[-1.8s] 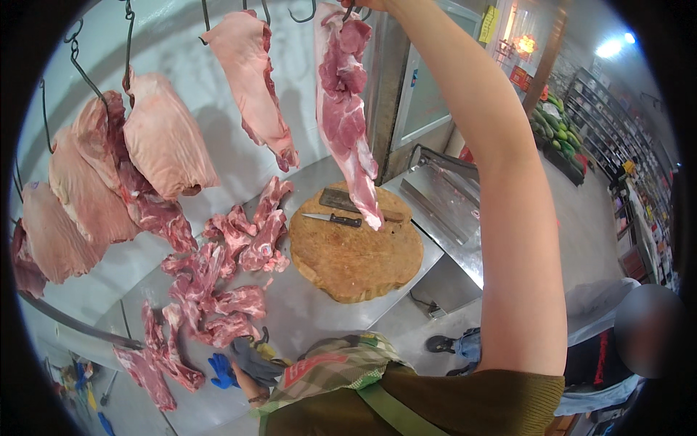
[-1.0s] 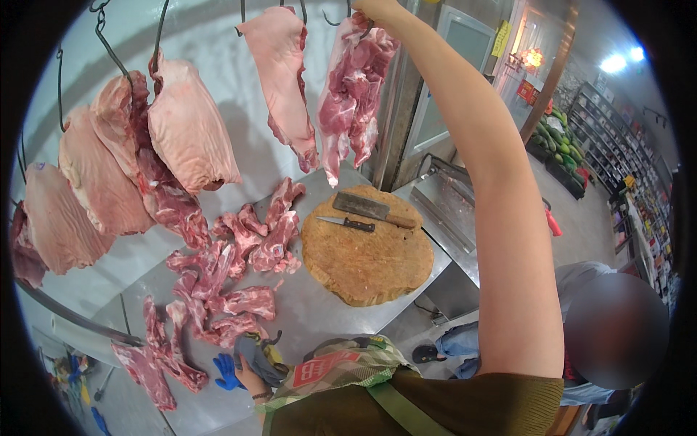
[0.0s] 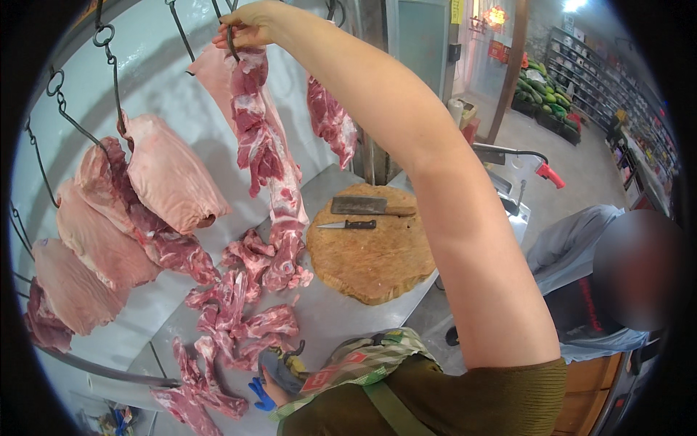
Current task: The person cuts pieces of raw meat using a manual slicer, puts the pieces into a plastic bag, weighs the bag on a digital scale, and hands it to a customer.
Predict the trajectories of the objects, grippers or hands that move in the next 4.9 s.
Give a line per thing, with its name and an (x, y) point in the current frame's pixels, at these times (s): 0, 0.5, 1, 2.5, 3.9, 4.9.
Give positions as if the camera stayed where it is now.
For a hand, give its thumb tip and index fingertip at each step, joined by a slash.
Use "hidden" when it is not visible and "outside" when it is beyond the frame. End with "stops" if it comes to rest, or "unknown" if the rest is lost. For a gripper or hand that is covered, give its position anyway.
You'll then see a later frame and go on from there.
long narrow strip of pork: (268, 147) (288, 128) (323, 119) (304, 139) stops
wide slab of pork: (332, 114) (332, 114) (332, 114) (332, 114) (341, 70) (393, 47)
grey and yellow cloth: (283, 368) (287, 368) (284, 351) (307, 327) (312, 346) (312, 346)
metal meat hook: (231, 39) (271, 32) (280, 22) hidden (242, 32) (242, 32)
left hand: (261, 369)/(266, 364) (266, 368)/(272, 361) (270, 359)/(274, 350) (299, 323)/(311, 313) (367, 192)/(330, 175) (366, 28)/(359, 21)
right hand: (214, 25)/(217, 32) (252, 16)/(255, 23) (270, 51)/(280, 42) (306, 322)/(300, 307) outside/(316, 2) outside

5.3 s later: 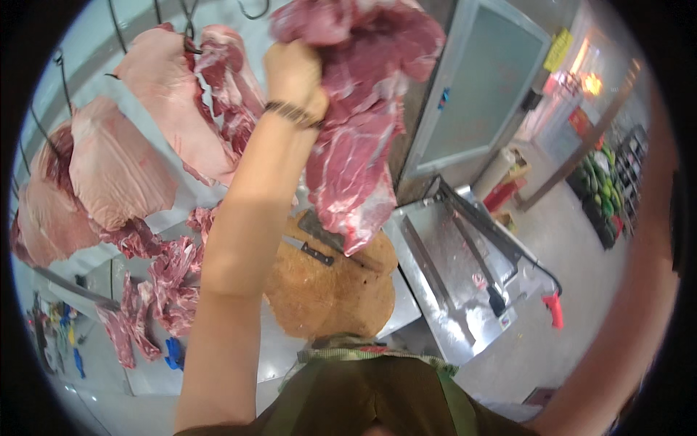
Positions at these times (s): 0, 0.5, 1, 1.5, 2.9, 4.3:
wide slab of pork: (357, 125) (229, 272) (296, 302) (295, 296) (306, 298) (299, 291)
small black-handled knife: (308, 250) (308, 250) (308, 250) (292, 247) (365, 288) (320, 285)
left hand: (296, 42)/(303, 33) (181, 233)/(187, 222) (261, 295)/(259, 293) (256, 289)/(243, 283) (305, 320)/(306, 317) (264, 274)/(259, 256)
right hand: outside (285, 316)/(273, 289) (320, 302)/(332, 299) (309, 259)/(307, 251) (369, 309)/(375, 303) (324, 301)/(328, 294)

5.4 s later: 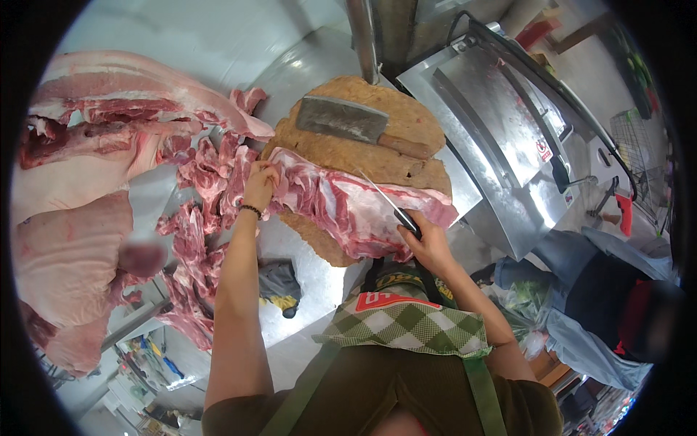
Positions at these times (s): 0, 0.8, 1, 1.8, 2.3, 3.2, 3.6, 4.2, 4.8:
wide slab of pork: (351, 207) (359, 210) (363, 209) (367, 211) (358, 210) (344, 206) stops
small black-handled knife: (395, 209) (405, 223) (404, 229) (405, 228) (405, 223) (336, 206) (326, 203) (250, 70) (352, 183)
left hand: (270, 178)/(276, 162) (297, 159)/(274, 146) (297, 176)/(275, 162) (336, 239)/(341, 232) (350, 243)/(348, 238) (302, 235)/(298, 229) (298, 209)/(295, 203) (309, 250)/(309, 245) (319, 258)/(323, 255)
right hand: (404, 230)/(406, 215) (408, 241)/(413, 226) (410, 248)/(413, 236) (418, 248)/(420, 236) (414, 239)/(416, 227) (348, 219)/(355, 207) (336, 217)/(343, 206) (270, 94)/(279, 89) (364, 203)/(368, 205)

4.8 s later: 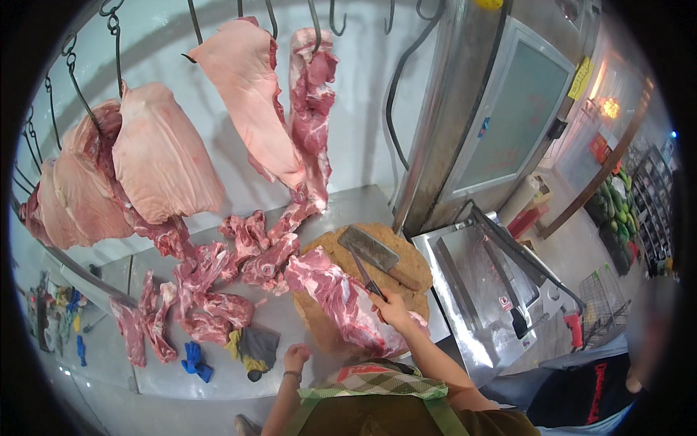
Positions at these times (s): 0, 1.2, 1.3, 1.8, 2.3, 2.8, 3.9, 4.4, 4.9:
long narrow strip of pork: (313, 114) (313, 114) (313, 114) (313, 114) (313, 114) (313, 114) (313, 114) (310, 124) (353, 144)
small black-handled knife: (367, 280) (375, 312) (376, 310) (369, 296) (361, 274) (362, 278) (361, 270) (359, 283) (359, 283)
metal meat hook: (315, 24) (315, 24) (315, 24) (315, 24) (315, 24) (315, 24) (315, 24) outside outside
left hand: (301, 346)/(304, 345) (311, 346)/(315, 343) (311, 347)/(314, 343) (307, 360)/(310, 356) (304, 359)/(306, 354) (305, 362)/(307, 358) (302, 345)/(302, 341) (291, 175)/(260, 143) (342, 129)/(349, 97)
right hand: (371, 294)/(371, 299) (379, 327)/(379, 330) (380, 325)/(380, 327) (374, 306)/(375, 305) (368, 287)/(374, 281) (369, 291)/(374, 286) (365, 261)/(366, 247) (301, 2)/outside outside

